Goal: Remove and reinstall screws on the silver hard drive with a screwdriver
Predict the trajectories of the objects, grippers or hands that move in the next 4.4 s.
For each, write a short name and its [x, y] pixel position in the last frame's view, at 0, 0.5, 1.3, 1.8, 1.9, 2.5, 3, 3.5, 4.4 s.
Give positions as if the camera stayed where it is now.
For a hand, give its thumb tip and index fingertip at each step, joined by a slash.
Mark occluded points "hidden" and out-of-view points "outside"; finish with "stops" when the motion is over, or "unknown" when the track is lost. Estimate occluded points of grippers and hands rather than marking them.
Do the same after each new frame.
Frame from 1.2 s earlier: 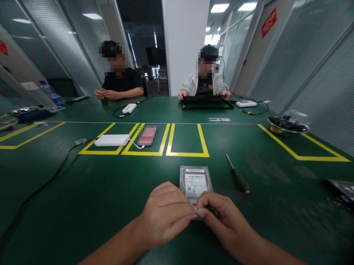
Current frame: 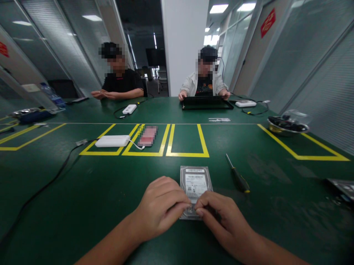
black and yellow screwdriver: [238, 177] [238, 177] [238, 177] [238, 177] [238, 177] [238, 177] [235, 173] [236, 174] [246, 158]
left hand: [186, 204]/[192, 204] [182, 202]/[184, 205] [179, 215]/[183, 221] [180, 217]/[182, 224] [180, 217]/[182, 224] [181, 218]/[183, 224] [180, 218]/[181, 225] [179, 219]/[181, 222] [178, 220]/[182, 222]
right hand: [200, 210]/[198, 216] [202, 210]/[197, 212] [204, 207]/[199, 207] [205, 207]/[200, 207] [205, 207]/[200, 207] [218, 181]/[217, 182] [240, 182]/[236, 175] [241, 184]/[237, 175] [261, 147]/[254, 152]

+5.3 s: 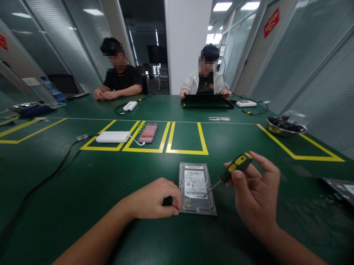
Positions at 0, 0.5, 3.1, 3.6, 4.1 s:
black and yellow screwdriver: [228, 174] [212, 197] [174, 194] [175, 195] [177, 196]
right hand: [235, 171]/[249, 155] [219, 201]/[236, 176] [180, 197]/[173, 179] [180, 199]/[171, 181] [189, 198]/[172, 186]

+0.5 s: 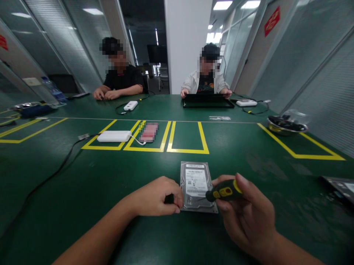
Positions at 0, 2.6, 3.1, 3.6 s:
black and yellow screwdriver: [213, 194] [177, 190] [178, 192] [180, 192]
right hand: [220, 199]/[237, 174] [183, 194]/[175, 177] [183, 196]/[174, 179] [191, 195]/[175, 184]

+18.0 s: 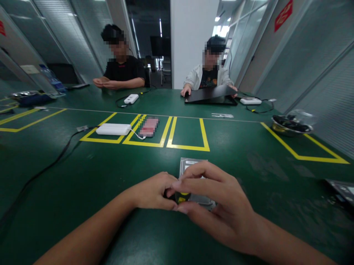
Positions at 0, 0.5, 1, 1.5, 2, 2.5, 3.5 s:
black and yellow screwdriver: [181, 197] [179, 194] [204, 183] [245, 160] [234, 165] stops
right hand: [183, 210]/[172, 189] [183, 205]/[172, 179] [217, 190]/[212, 162] [246, 165]/[243, 156] [237, 169]/[234, 164] [232, 172]/[229, 167] [237, 182]/[234, 162]

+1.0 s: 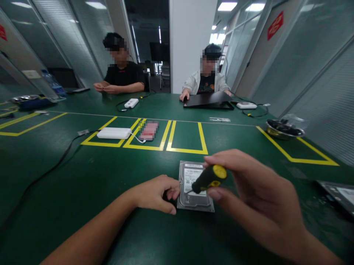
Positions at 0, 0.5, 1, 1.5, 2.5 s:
black and yellow screwdriver: [201, 183] [239, 163] [231, 167] stops
left hand: [175, 215]/[173, 201] [173, 198]/[169, 195] [178, 183]/[174, 184] [182, 167]/[179, 169] [194, 176]/[182, 154]
right hand: [212, 189]/[207, 164] [240, 168]/[238, 159] [233, 171]/[231, 166] [229, 174]/[226, 169] [234, 184]/[231, 165]

